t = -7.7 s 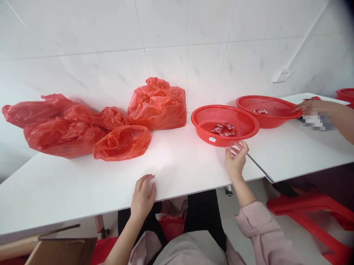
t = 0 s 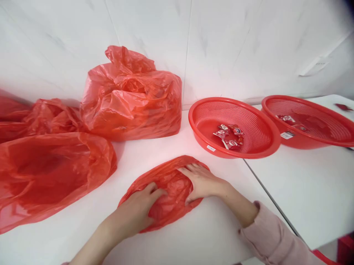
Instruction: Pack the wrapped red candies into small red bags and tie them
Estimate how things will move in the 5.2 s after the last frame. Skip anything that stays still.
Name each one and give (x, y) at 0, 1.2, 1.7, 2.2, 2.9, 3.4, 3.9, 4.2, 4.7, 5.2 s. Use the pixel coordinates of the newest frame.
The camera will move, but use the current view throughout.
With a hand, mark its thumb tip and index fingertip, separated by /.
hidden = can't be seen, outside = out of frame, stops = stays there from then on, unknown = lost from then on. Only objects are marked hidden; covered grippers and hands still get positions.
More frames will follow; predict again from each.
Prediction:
small red bag with handles: (166, 191) (161, 205) (156, 209) stops
red candy packet with white ends: hidden hidden hidden (198, 140) (160, 158) (127, 163) (156, 181) (150, 153) (148, 154) (143, 155)
red candy packet with white ends: hidden hidden hidden hidden hidden hidden hidden (197, 122) (150, 144) (147, 153)
left hand: (147, 213)/(165, 194) (147, 199)/(153, 184) unknown
right hand: (188, 204)/(176, 169) (215, 146)/(214, 147) unknown

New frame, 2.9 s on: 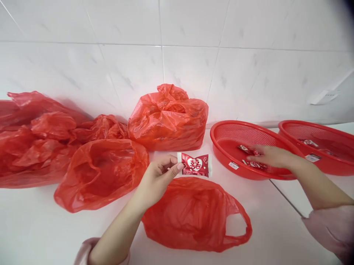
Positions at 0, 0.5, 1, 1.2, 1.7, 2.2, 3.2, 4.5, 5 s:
red candy packet with white ends: (195, 164) (168, 165) (191, 185) (184, 159) (182, 160) (182, 159) (185, 196) (188, 193) (188, 193)
red candy packet with white ends: hidden hidden hidden (234, 134) (199, 146) (199, 152) (202, 150) (186, 172) (185, 204)
left hand: (184, 163)/(182, 173) (184, 174)/(184, 173) (184, 171)/(181, 172) (175, 159)/(174, 161) (171, 160)/(174, 167) (179, 163)/(177, 183) (187, 189)/(181, 193) (174, 173)/(171, 192) (182, 198)/(172, 207)

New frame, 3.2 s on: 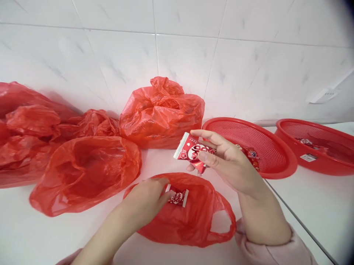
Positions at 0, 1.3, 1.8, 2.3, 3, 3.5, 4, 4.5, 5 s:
red candy packet with white ends: (193, 151) (176, 174) (176, 206) (174, 204) stops
dark red candy packet: (238, 148) (238, 148) (238, 148) (222, 151) (177, 158) (183, 170) (169, 167) (184, 168) (181, 172)
left hand: (177, 191)/(170, 196) (161, 176)/(158, 197) (173, 199)/(163, 209) (173, 187)/(173, 182) (178, 171)/(179, 184) (174, 174)/(171, 190) (169, 161)/(176, 171) (178, 173)/(186, 180) (173, 166)/(168, 177)
right hand: (199, 152)/(192, 134) (184, 161)/(194, 178) (244, 139)/(244, 137) unknown

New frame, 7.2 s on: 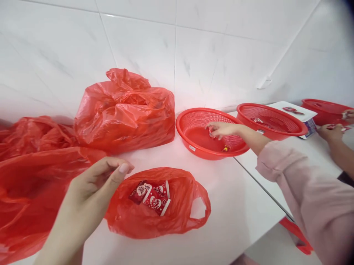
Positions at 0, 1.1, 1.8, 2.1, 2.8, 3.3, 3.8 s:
red date packet with black lettering: (212, 131) (141, 166) (158, 172) (160, 173) (164, 201) stops
small red and yellow candy: (226, 149) (226, 149) (226, 149) (226, 149) (226, 149) (212, 138) (149, 167)
left hand: (131, 165)/(127, 170) (130, 162)/(140, 171) (158, 189)/(159, 204) (160, 190)/(163, 204) (162, 194)/(165, 192) (144, 171)/(146, 169) (147, 170)/(146, 175)
right hand: (211, 137)/(208, 133) (154, 161)/(152, 154) (164, 145)/(175, 160) (164, 148)/(177, 160) (209, 138)/(214, 137) (210, 137)/(212, 135) (156, 158)/(148, 149)

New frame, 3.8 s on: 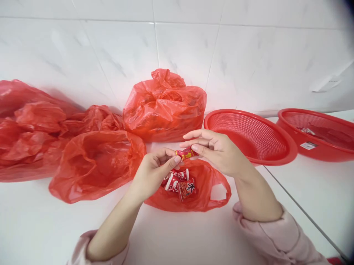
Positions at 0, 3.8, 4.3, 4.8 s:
small red bag with handles: (185, 186) (185, 186) (185, 186) (179, 177)
small red and yellow candy: (185, 154) (179, 178) (179, 178) hidden
right hand: (192, 147)/(185, 139) (274, 160)/(270, 158) (267, 195)/(264, 185) (259, 147)/(264, 164)

